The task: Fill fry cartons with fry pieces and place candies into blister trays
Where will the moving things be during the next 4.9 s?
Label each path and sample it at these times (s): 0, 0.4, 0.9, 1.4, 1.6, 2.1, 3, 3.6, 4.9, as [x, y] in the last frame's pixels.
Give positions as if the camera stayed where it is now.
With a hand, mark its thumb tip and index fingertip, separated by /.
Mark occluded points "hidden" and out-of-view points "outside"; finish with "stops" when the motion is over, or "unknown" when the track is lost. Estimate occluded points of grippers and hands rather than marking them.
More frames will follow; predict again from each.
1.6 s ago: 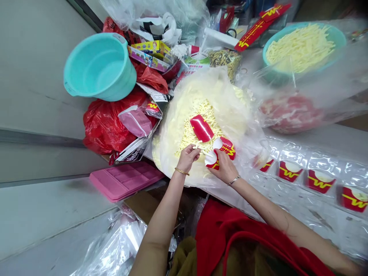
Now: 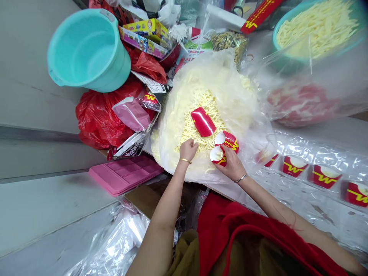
red fry carton: [218, 156] [212, 155] [215, 155] [216, 155] [211, 154] [215, 157] [216, 157] [217, 158] [259, 190]
left hand: [197, 143]/[195, 147] [208, 152]/[204, 155] [204, 147]/[208, 145] [193, 138]/[191, 140] [197, 144]/[194, 145] [212, 159]/[215, 159] [199, 146]/[198, 143] [199, 146]/[198, 145] [258, 196]/[258, 198]
right hand: [215, 162]/[221, 146] [209, 161]/[212, 144] [213, 161]/[216, 146] [214, 161]/[219, 145] [209, 160]/[213, 143] [211, 163]/[213, 148] [213, 164]/[219, 148] [214, 164]/[219, 148] [260, 199]/[264, 183]

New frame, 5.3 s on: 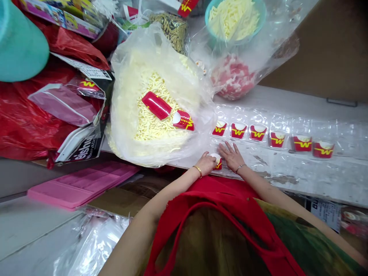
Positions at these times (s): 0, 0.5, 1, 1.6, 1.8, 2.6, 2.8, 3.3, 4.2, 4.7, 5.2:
red fry carton: hidden hidden hidden hidden hidden [163, 112] [175, 123] [178, 131] [175, 136] [170, 141] [165, 145]
long stack of red fry cartons: [156, 106] [156, 106] [156, 106] [140, 95] [154, 90] [161, 104] stops
left hand: [215, 167]/[216, 167] [218, 165]/[219, 165] [175, 122]/[172, 120] [131, 99]/[133, 95] [135, 92]/[139, 97] [156, 114]/[154, 117] [162, 122]/[160, 127] [157, 127]/[155, 129] [173, 136]/[174, 139] unknown
right hand: [228, 157]/[217, 149] [227, 157]/[217, 151] [185, 134]/[183, 123] [174, 126]/[177, 109] [171, 129]/[172, 111] [169, 124]/[173, 101] [172, 132]/[176, 114] [175, 138]/[179, 122] [174, 140]/[170, 128] unknown

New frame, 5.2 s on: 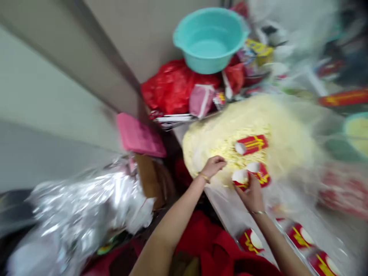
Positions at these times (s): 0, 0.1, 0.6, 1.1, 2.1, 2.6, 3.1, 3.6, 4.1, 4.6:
red fry carton: [240, 179] [253, 175] [278, 184] [295, 177] [298, 174] [305, 173] [310, 178] [312, 186] [319, 189] outside
left hand: [230, 163]/[226, 165] [237, 167]/[236, 166] [246, 182]/[248, 186] [240, 158]/[237, 159] [253, 178]/[249, 183] [240, 157]/[238, 157] [238, 155]/[236, 155] [241, 157]/[240, 158] [251, 168]/[248, 168] [277, 214]/[277, 209]
right hand: [235, 182]/[247, 171] [239, 182]/[254, 170] [243, 189]/[254, 177] [250, 185]/[265, 176] [247, 182]/[257, 172] [251, 182]/[267, 175] [249, 182]/[264, 173] [250, 186]/[267, 178] [251, 186]/[267, 178] [270, 208]/[283, 198]

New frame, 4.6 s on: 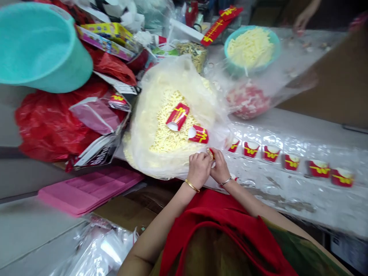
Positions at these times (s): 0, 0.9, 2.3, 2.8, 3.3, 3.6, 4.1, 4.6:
red fry carton: [211, 156] [265, 185] [233, 169] stops
red fry carton: hidden hidden [184, 124] [198, 149] [198, 143] [187, 144] [190, 146] [189, 149]
left hand: [212, 163]/[212, 158] [257, 194]/[255, 189] [179, 123]/[176, 124] [187, 141]/[186, 132] [178, 136]/[176, 137] [182, 141]/[182, 141] [188, 145]/[189, 147] [165, 146]/[165, 143]
right hand: [209, 161]/[209, 149] [259, 192]/[260, 195] [194, 137]/[197, 122] [195, 156]/[199, 139] [194, 150]/[199, 132] [185, 150]/[186, 135] [188, 152]/[188, 138] [187, 155]/[190, 139]

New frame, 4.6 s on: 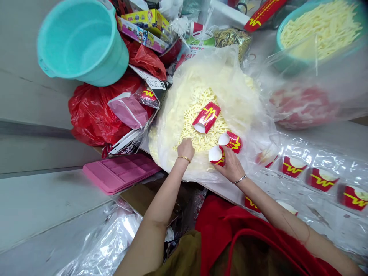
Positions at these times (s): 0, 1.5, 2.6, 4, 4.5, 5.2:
red fry carton: [217, 156] [215, 151] [225, 152] [218, 155] [218, 157] [269, 189]
left hand: [190, 147]/[190, 144] [212, 148]/[212, 145] [207, 142]/[204, 144] [193, 137]/[191, 138] [216, 158]/[213, 153] [273, 205]/[272, 204]
right hand: [213, 163]/[220, 146] [211, 157]/[217, 142] [220, 158]/[230, 143] [215, 161]/[222, 145] [214, 165]/[220, 148] [269, 198]/[273, 186]

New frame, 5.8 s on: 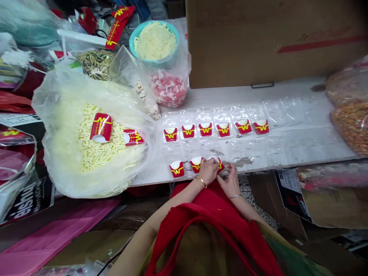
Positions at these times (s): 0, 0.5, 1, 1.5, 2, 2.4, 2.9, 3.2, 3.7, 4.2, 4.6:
red fry carton: hidden hidden hidden [121, 145] [116, 145] [103, 150] [119, 170] [115, 159] [108, 164] [125, 169] [111, 166]
short stack of red fry cartons: [133, 137] [133, 137] [133, 137] [124, 144] [109, 146] [69, 152] [33, 164] stops
left hand: [218, 168]/[220, 169] [221, 170]/[221, 166] [158, 153]/[155, 147] [125, 146]/[119, 145] [112, 147]/[108, 149] [100, 150]/[99, 153] [106, 180]/[106, 181] [104, 177]/[108, 174] [92, 172]/[94, 165] [108, 175]/[108, 169] [110, 170]/[110, 167]
right hand: [218, 176]/[226, 165] [217, 173]/[220, 172] [198, 181]/[205, 184] [125, 154]/[122, 139] [120, 151]/[115, 137] [109, 156]/[99, 136] [119, 178]/[115, 162] [113, 168]/[114, 151] [106, 174]/[105, 154] [125, 178]/[124, 162] [107, 176]/[111, 162]

